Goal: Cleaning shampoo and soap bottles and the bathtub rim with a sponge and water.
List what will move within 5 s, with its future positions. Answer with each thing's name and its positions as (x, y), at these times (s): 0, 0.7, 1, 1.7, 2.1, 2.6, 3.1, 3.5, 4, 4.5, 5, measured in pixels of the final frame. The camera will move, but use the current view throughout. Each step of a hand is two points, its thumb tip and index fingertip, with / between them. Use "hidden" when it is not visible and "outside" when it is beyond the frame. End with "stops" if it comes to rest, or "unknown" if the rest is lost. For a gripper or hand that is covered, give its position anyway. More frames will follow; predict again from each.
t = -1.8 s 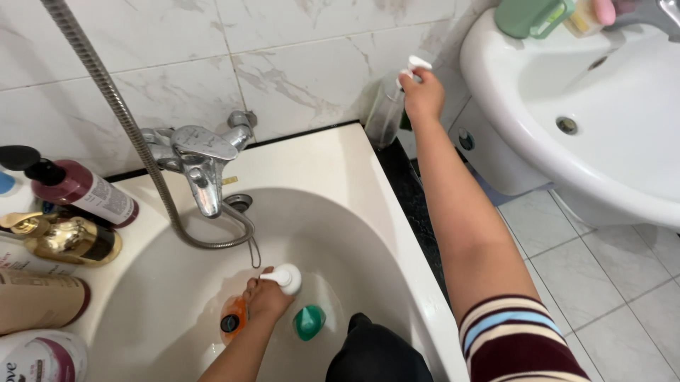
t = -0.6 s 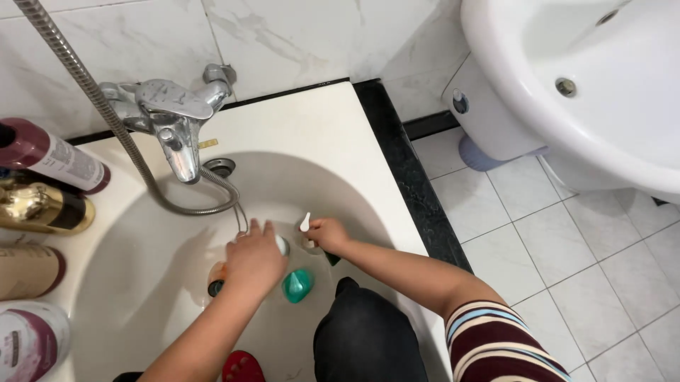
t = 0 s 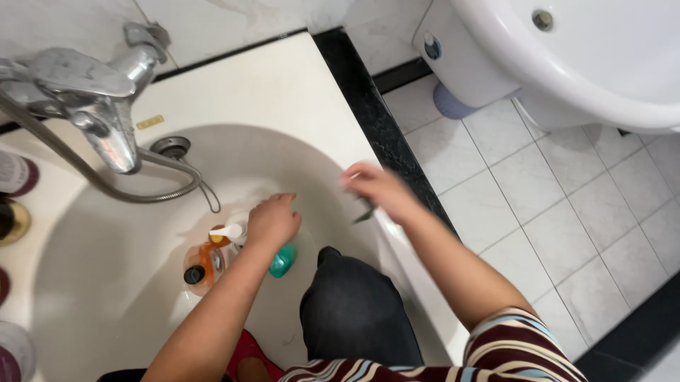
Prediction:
dark green scouring sponge: (365, 209) (361, 150) (362, 174) (399, 224) (411, 230) (392, 297) (368, 252) (366, 254) (360, 208) (363, 193) (365, 178)
left hand: (292, 215)/(291, 195) (370, 194)/(372, 179) (369, 200)/(371, 180) (383, 230)/(393, 217) (386, 218)/(399, 213) (381, 286)/(396, 268) (375, 270)/(393, 253) (356, 258)/(372, 241) (342, 238)/(359, 212) (355, 215)/(368, 188) (354, 212)/(364, 183)
right hand: (345, 188)/(345, 185) (361, 160)/(371, 139) (363, 188)/(370, 164) (390, 232)/(397, 222) (429, 248)/(427, 226) (390, 324)/(401, 291) (411, 339)/(425, 324) (355, 284)/(365, 258) (337, 261)/(357, 224) (339, 238)/(365, 200) (338, 236)/(362, 194)

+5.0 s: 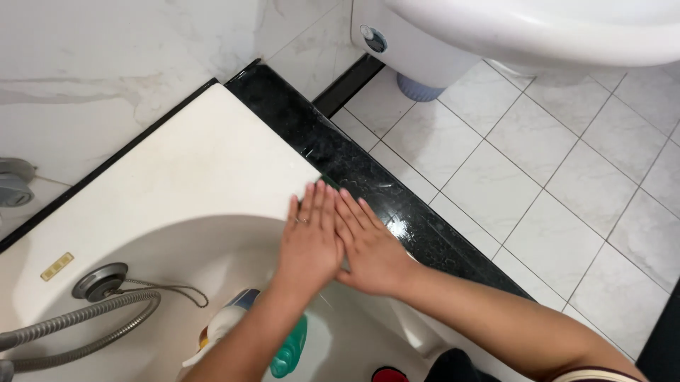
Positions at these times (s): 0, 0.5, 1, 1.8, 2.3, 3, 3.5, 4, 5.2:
dark green scouring sponge: (329, 184) (389, 244) (315, 185) hidden hidden hidden (447, 317) (382, 235) (353, 181)
left hand: (337, 230)/(330, 191) (405, 287)/(403, 243) (315, 214)/(305, 178) outside/(490, 328) (407, 278)/(398, 278) (404, 265)/(395, 262) (380, 246)/(374, 245) (330, 222)/(330, 213) (319, 206)/(292, 184)
right hand: (333, 271)/(335, 204) (393, 333)/(407, 264) (315, 261)/(313, 193) outside/(487, 356) (410, 307)/(407, 301) (381, 270)/(370, 242) (453, 329)/(438, 296) (383, 242)/(369, 212) (365, 198)/(361, 167)

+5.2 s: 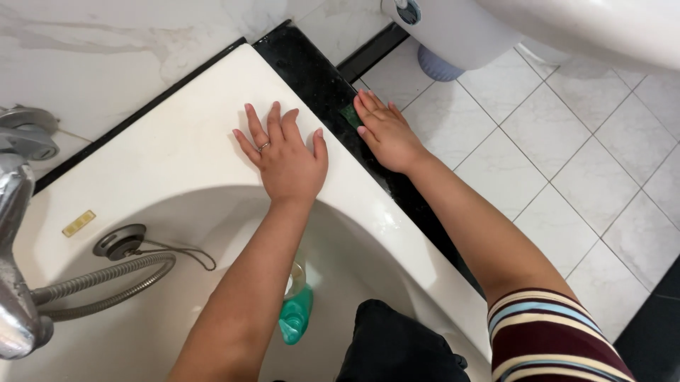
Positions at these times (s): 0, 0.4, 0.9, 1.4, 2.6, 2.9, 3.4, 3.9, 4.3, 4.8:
dark green scouring sponge: (352, 115) (346, 108) (303, 78) hidden (254, 25) (277, 59) (320, 121) (304, 131) (205, 97) (182, 114)
left hand: (317, 133)/(290, 110) (310, 132)/(290, 111) (303, 135)/(294, 114) (302, 135)/(293, 113) (297, 131)/(287, 109) (294, 131)/(285, 110) (286, 130)/(279, 109) (183, 134)/(164, 117) (143, 142)/(137, 141) (139, 146)/(132, 145)
right hand: (364, 132)/(360, 101) (356, 124)/(351, 91) (311, 87)/(298, 57) (302, 87)/(279, 70) (276, 42)/(256, 26) (293, 75)/(272, 66) (334, 144)/(312, 126) (312, 157)/(288, 133) (219, 133)/(204, 97) (189, 144)/(174, 107)

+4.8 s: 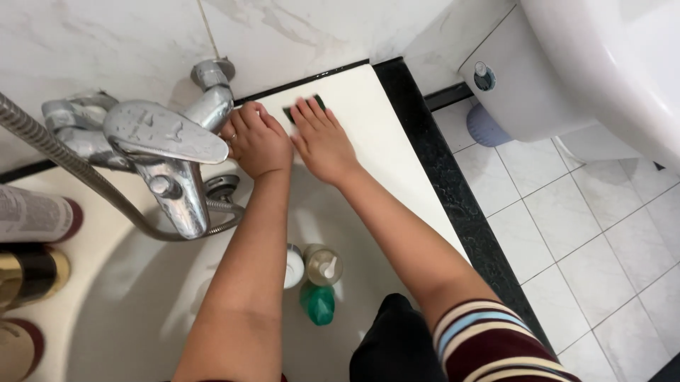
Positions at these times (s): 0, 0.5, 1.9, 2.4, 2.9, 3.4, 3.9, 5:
dark green scouring sponge: (304, 108) (319, 109) (330, 113) (334, 124) (326, 112) (397, 133) (357, 124) (313, 96)
left hand: (264, 113)/(260, 109) (261, 111)/(256, 106) (262, 109)/(258, 105) (262, 109)/(259, 103) (263, 109)/(260, 105) (269, 107)/(266, 103) (270, 104)/(266, 98) (199, 190)/(162, 157)
right hand: (296, 131)/(300, 100) (307, 132)/(314, 99) (310, 155)/(328, 108) (310, 164)/(331, 115) (301, 151)/(326, 106) (373, 166)/(401, 128) (327, 161)/(347, 114) (273, 128)/(303, 88)

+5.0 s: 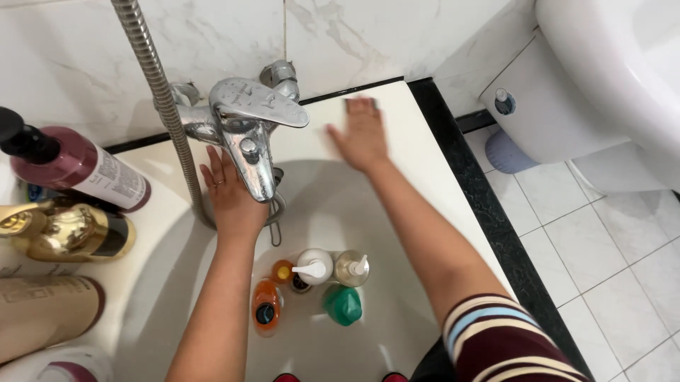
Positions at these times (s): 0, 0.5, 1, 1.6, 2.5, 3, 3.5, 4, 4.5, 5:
dark green scouring sponge: (361, 105) (348, 96) (388, 93) (358, 84) (373, 107) (342, 130) (307, 139) (347, 122) (385, 105) (366, 99)
left hand: (266, 174)/(241, 144) (270, 172)/(235, 145) (278, 169)/(241, 144) (275, 171)/(245, 141) (274, 176)/(249, 148) (256, 176)/(231, 156) (253, 165)/(234, 147) (269, 161)/(259, 148) (256, 158)/(246, 147) (266, 161)/(256, 147)
right hand: (327, 129)/(353, 99) (312, 122)/(340, 92) (339, 108)/(375, 86) (324, 108)/(356, 83) (334, 129)/(361, 101) (312, 150)/(323, 120) (298, 164)/(299, 137) (230, 160)/(224, 140) (356, 115)/(375, 94) (351, 118)/(361, 90)

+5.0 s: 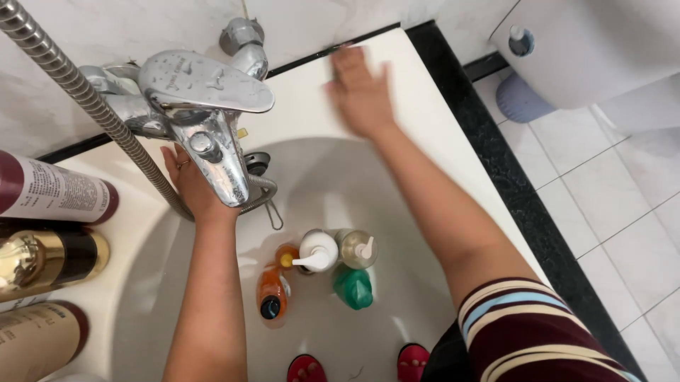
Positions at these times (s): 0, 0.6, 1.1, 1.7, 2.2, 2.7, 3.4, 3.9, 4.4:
dark green scouring sponge: (342, 62) (405, 69) (375, 149) (325, 156) (332, 154) (317, 161) (311, 147) (295, 163) (283, 165)
left hand: (231, 148)/(218, 132) (231, 146)/(220, 132) (234, 152)/(220, 135) (229, 169)/(212, 145) (241, 188)/(219, 157) (233, 201)/(225, 167) (231, 188)/(232, 177) unknown
right hand: (327, 87)/(335, 51) (391, 103)/(398, 70) (398, 177)/(365, 158) (351, 176)/(319, 167) (344, 181)/(321, 167) (323, 184)/(302, 171) (304, 172)/(291, 162) (299, 186)/(268, 183) (308, 182)/(276, 179)

